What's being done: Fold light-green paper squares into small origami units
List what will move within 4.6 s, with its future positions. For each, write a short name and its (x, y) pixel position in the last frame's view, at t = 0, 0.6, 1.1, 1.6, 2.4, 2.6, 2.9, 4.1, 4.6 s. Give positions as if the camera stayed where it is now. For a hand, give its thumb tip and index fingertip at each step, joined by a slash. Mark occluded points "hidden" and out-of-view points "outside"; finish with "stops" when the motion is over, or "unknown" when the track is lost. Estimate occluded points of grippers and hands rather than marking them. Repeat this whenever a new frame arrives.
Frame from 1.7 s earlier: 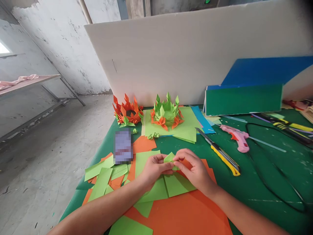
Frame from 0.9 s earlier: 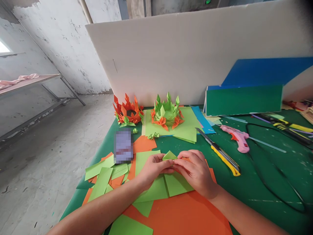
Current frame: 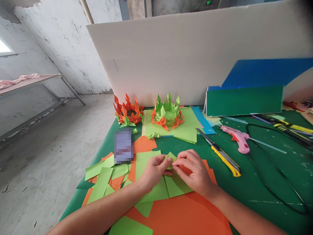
left hand: (176, 158)/(175, 165) (178, 160)/(174, 169) (180, 165)/(177, 167) (180, 165)/(174, 163) (176, 161)/(169, 156) (175, 160)/(167, 159) (176, 159)/(176, 157) (178, 163)/(177, 168) (178, 163)/(179, 164)
right hand: (176, 164)/(173, 167) (179, 162)/(180, 166) (178, 161)/(181, 162) (180, 161)/(181, 165) (177, 165)/(178, 166) (176, 169)/(175, 165) (177, 165)/(173, 164) (180, 159)/(182, 164) (179, 159)/(182, 165)

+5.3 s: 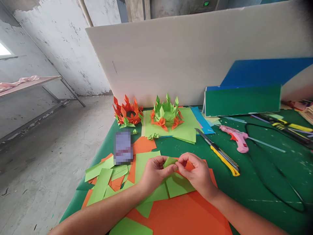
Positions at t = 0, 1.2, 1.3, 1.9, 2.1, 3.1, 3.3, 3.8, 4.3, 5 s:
left hand: (179, 166)/(177, 165) (172, 157)/(172, 161) (172, 157)/(172, 161) (173, 157)/(174, 155) (170, 156)/(171, 153) (178, 177)/(178, 158) (179, 175)/(180, 158) (175, 174)/(179, 158) (174, 169)/(173, 157) (181, 177)/(179, 159)
right hand: (178, 162)/(181, 167) (177, 160)/(178, 161) (177, 161)/(176, 161) (177, 165)/(172, 168) (174, 168)/(168, 169) (172, 167)/(175, 172) (172, 166)/(175, 170) (174, 164)/(175, 168) (176, 163)/(175, 167) (174, 166)/(175, 171)

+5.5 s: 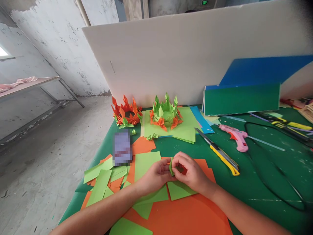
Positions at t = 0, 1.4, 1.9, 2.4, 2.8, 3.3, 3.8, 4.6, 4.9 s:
small folded light-green paper: (172, 166) (172, 161) (173, 164) (173, 164) (174, 164) (178, 166) (169, 160) (170, 162) (170, 162)
left hand: (183, 176)/(181, 166) (175, 163)/(175, 161) (178, 169)/(181, 161) (179, 168)/(182, 164) (179, 170)/(181, 164) (180, 169)/(177, 168) (171, 158)/(166, 161) (174, 161)/(169, 170) (175, 163)/(168, 171)
right hand: (175, 168)/(176, 171) (174, 164)/(175, 168) (175, 163)/(177, 168) (174, 163)/(177, 167) (174, 163)/(176, 162) (174, 164)/(173, 156) (177, 163)/(174, 165) (174, 164)/(175, 168) (174, 164)/(176, 168)

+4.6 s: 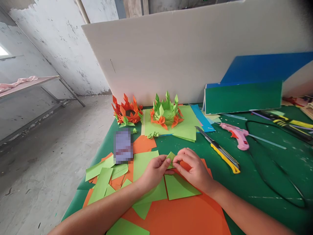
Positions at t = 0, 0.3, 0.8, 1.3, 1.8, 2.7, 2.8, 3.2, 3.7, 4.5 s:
left hand: (175, 159)/(169, 168) (176, 160)/(169, 169) (178, 163)/(174, 165) (171, 161)/(165, 158) (170, 160)/(165, 160) (166, 159)/(165, 160) (166, 160)/(165, 160) (175, 164)/(174, 162) (174, 159)/(172, 161) (173, 164)/(171, 164)

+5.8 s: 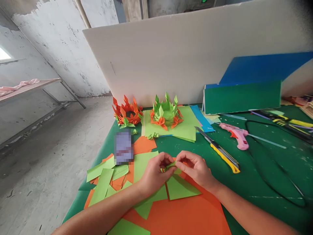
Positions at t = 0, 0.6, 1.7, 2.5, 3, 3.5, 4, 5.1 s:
small folded light-green paper: (171, 165) (176, 169) (172, 161) (171, 159) (170, 155) (170, 157) stops
left hand: (177, 167)/(173, 164) (178, 167)/(172, 168) (174, 161)/(164, 158) (175, 160)/(170, 159) (169, 154)/(166, 156) (169, 156)/(171, 157) (172, 161)/(174, 159) (173, 164)/(174, 158)
right hand: (176, 161)/(178, 165) (179, 157)/(183, 167) (176, 161)/(179, 165) (176, 162)/(178, 163) (177, 162)/(174, 160) (175, 165)/(172, 161) (175, 160)/(177, 164) (175, 160)/(181, 162)

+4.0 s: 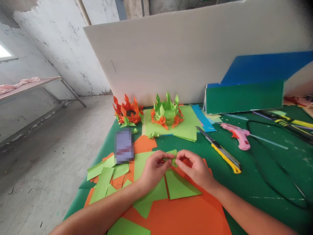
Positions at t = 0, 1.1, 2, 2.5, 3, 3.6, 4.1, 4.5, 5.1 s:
left hand: (174, 160)/(175, 158) (174, 163)/(175, 158) (176, 160)/(167, 150) (176, 161)/(170, 159) (178, 162)/(170, 162) (177, 161)/(169, 160) (178, 161)/(170, 161) (174, 163)/(170, 155) (175, 164)/(168, 154)
right hand: (177, 159)/(178, 163) (176, 159)/(182, 161) (176, 160)/(174, 152) (179, 158)/(178, 158) (180, 161)/(176, 162) (180, 162)/(173, 161) (176, 159)/(178, 166) (177, 161)/(177, 159) (176, 161)/(175, 163)

